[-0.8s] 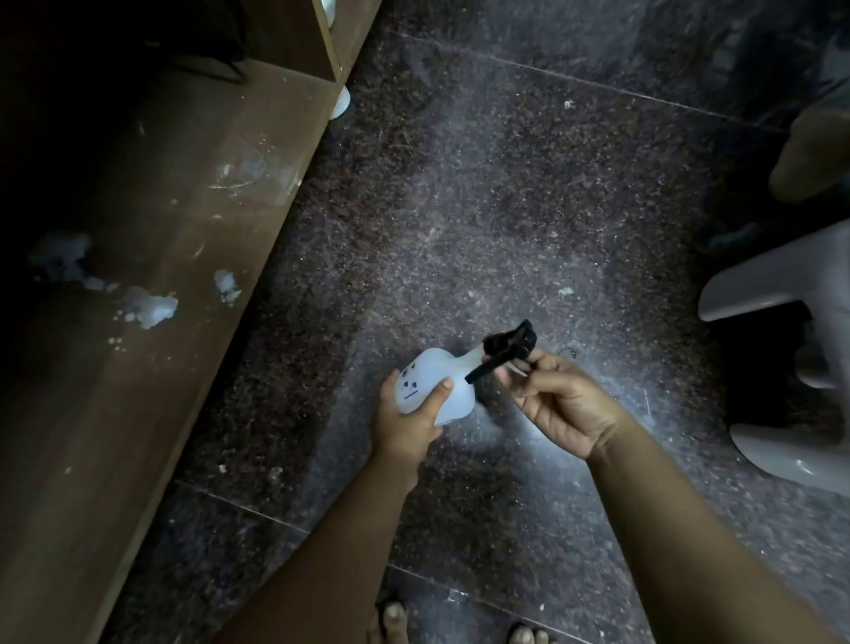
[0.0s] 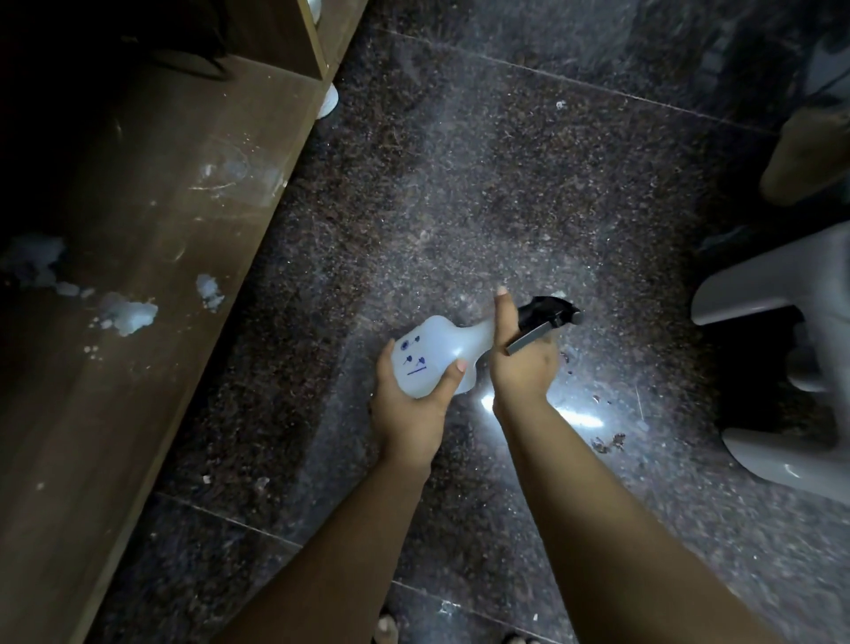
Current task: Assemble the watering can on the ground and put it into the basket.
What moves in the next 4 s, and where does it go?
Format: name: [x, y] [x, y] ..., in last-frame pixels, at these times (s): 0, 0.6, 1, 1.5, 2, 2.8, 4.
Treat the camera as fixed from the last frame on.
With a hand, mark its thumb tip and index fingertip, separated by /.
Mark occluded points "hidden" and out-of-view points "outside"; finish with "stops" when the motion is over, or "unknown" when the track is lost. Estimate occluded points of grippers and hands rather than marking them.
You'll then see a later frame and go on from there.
white spray bottle with black nozzle: [445, 355] [460, 367] [443, 346] [430, 348] [424, 349] [283, 402] hidden
black trigger spray head: [542, 317] [529, 303] [464, 224] [455, 234] [442, 235] [366, 219] hidden
left hand: [462, 361]/[394, 337] [464, 364]/[434, 367] [435, 336]/[424, 346] [426, 341]/[419, 356] [422, 337]/[411, 358] [327, 387]/[297, 405] unknown
right hand: [501, 283]/[500, 320] [480, 313]/[489, 304] [441, 284]/[477, 291] [456, 252]/[437, 259] [434, 271]/[429, 265] [354, 258]/[353, 280] unknown

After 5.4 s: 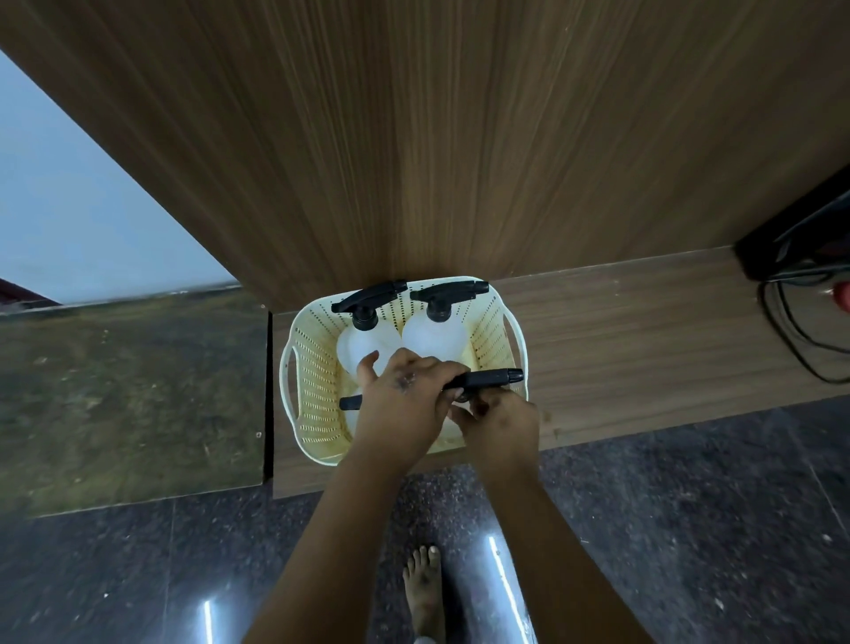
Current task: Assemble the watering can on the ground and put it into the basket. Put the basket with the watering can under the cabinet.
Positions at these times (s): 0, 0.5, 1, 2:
white spray bottle with black nozzle: [454, 401] [446, 403] [451, 422] [508, 615]
black trigger spray head: [481, 381] [465, 394] [470, 404] [511, 603]
cream plastic basket: [404, 372] [404, 372] [411, 389] [471, 587]
left hand: [455, 384]/[463, 373] [416, 363]/[391, 328] [291, 415]/[303, 404] [385, 613]/[387, 609]
right hand: [449, 404]/[461, 401] [544, 349]/[537, 348] [525, 356]/[508, 351] [557, 561]/[548, 553]

